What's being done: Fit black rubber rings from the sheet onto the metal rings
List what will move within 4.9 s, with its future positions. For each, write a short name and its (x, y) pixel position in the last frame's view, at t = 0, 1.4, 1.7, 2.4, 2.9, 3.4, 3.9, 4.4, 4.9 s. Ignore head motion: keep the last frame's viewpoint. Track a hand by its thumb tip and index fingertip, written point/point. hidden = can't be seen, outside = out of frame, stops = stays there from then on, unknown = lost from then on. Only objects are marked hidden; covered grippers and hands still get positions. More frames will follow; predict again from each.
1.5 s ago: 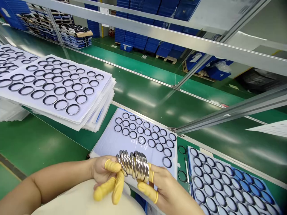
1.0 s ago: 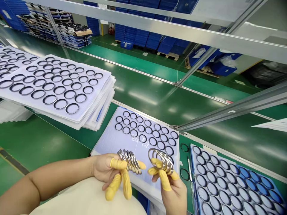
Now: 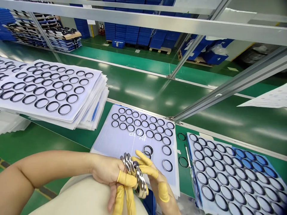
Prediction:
stack of shiny metal rings: (135, 174) (139, 178) (138, 172) (138, 171) (140, 165) (144, 165) (141, 168) (139, 168) (136, 165)
left hand: (135, 183)/(142, 205) (140, 177)/(131, 192) (134, 169)/(126, 181) (131, 172)/(128, 180) (126, 165)/(120, 168) (135, 177)/(118, 193) (140, 161)/(136, 171) (136, 161)/(131, 167) (130, 159)/(130, 167)
right hand: (160, 183)/(135, 171) (142, 214)/(132, 175) (146, 198)/(138, 184) (135, 210)/(124, 176) (134, 182)/(124, 177) (138, 212)/(126, 154) (130, 200)/(136, 145) (127, 190)/(130, 152) (137, 182)/(130, 177)

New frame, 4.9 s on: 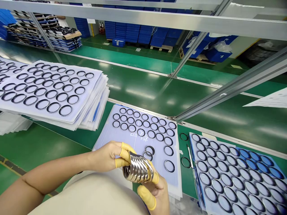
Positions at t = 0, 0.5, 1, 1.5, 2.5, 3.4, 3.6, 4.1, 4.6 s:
stack of shiny metal rings: (138, 168) (134, 165) (126, 144) (122, 147) (136, 156) (129, 138) (126, 139) hidden hidden
left hand: (132, 162)/(132, 170) (127, 161)/(125, 169) (106, 141)/(110, 141) (103, 151)/(108, 149) (121, 156)/(122, 157) (116, 141)/(116, 141) (114, 137)/(114, 138) (109, 133)/(110, 131) (118, 140)/(119, 141)
right hand: (139, 187)/(132, 181) (133, 182)/(126, 175) (124, 149)/(122, 147) (120, 153)/(118, 150) (133, 159)/(132, 155) (125, 142)/(125, 139) (124, 143)/(123, 140) (138, 152)/(136, 149) (150, 155)/(149, 153)

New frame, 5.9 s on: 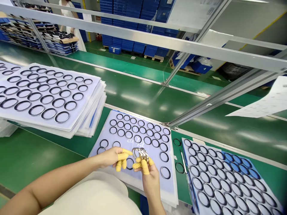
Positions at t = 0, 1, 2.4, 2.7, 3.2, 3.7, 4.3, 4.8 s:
small bunch of metal rings: (140, 155) (131, 181) (131, 202) (131, 192) (131, 183) (131, 190) (129, 183) (137, 186)
left hand: (130, 155)/(130, 160) (133, 193)/(130, 201) (130, 200)/(129, 202) (131, 191)/(129, 193) (128, 181)/(129, 185) (121, 178)/(125, 190) (128, 203)/outside (133, 187)/(133, 203)
right hand: (143, 159)/(138, 160) (131, 213)/(121, 190) unknown

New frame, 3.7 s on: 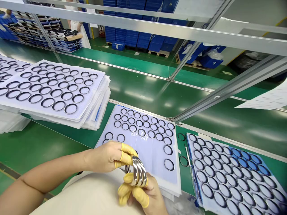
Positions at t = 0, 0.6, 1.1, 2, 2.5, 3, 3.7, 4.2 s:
small bunch of metal rings: (137, 171) (136, 166) (144, 168) (147, 162) (146, 161) (162, 170) hidden hidden
left hand: (128, 160)/(132, 171) (134, 180)/(130, 195) (140, 166)/(139, 182) (141, 158)/(146, 162) (133, 162)/(139, 160) (138, 165)/(141, 163) (138, 165)/(140, 163) (137, 163)/(141, 162)
right hand: (136, 192)/(124, 181) (137, 196)/(130, 159) (154, 214)/(142, 161) (143, 167)/(139, 167) (148, 165)/(145, 164) (162, 175)/(160, 171) (155, 170)/(154, 166) (168, 173)/(168, 170)

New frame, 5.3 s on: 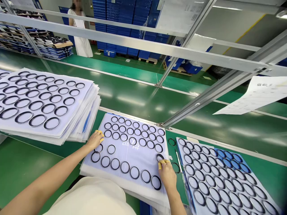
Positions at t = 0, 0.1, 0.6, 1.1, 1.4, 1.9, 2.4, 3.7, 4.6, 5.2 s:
stack of shiny metal rings: (160, 158) (161, 159) (164, 155) (133, 142) (126, 137) (129, 138) (127, 158) (130, 176) (128, 194) (130, 184)
left hand: (103, 139)/(104, 138) (103, 138)/(105, 137) (106, 137)/(107, 137) (114, 139)/(115, 139) (115, 137)/(116, 139) (120, 138)/(118, 142) (126, 149)/(127, 147) (121, 190)/(132, 159) (111, 178)/(119, 179) (125, 199)/outside
right hand: (161, 164)/(159, 163) (161, 164)/(160, 163) (163, 155)/(161, 155) (131, 144)/(132, 145) (125, 140)/(126, 139) (130, 137)/(127, 140) (128, 164)/(122, 159) (120, 191)/(110, 180) (123, 200)/(105, 195) (122, 191)/(112, 184)

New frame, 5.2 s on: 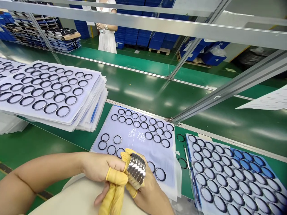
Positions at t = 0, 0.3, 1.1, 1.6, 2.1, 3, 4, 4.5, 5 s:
stack of shiny metal rings: (136, 171) (138, 170) (135, 172) (134, 167) (138, 171) (140, 174) (138, 174) (135, 161) (129, 142)
left hand: (130, 183)/(134, 206) (129, 179)/(141, 199) (136, 176)/(135, 188) (133, 169)/(131, 180) (124, 169)/(123, 175) (136, 168)/(137, 190) (127, 160)/(134, 174) (128, 155)/(133, 162) (118, 142)/(122, 140)
right hand: (127, 177)/(117, 169) (130, 204)/(128, 157) (129, 212)/(125, 164) (144, 192)/(133, 178) (132, 191)/(122, 183) (136, 213)/(130, 153) (141, 203)/(123, 197) (131, 174)/(124, 169) (134, 149)/(128, 143)

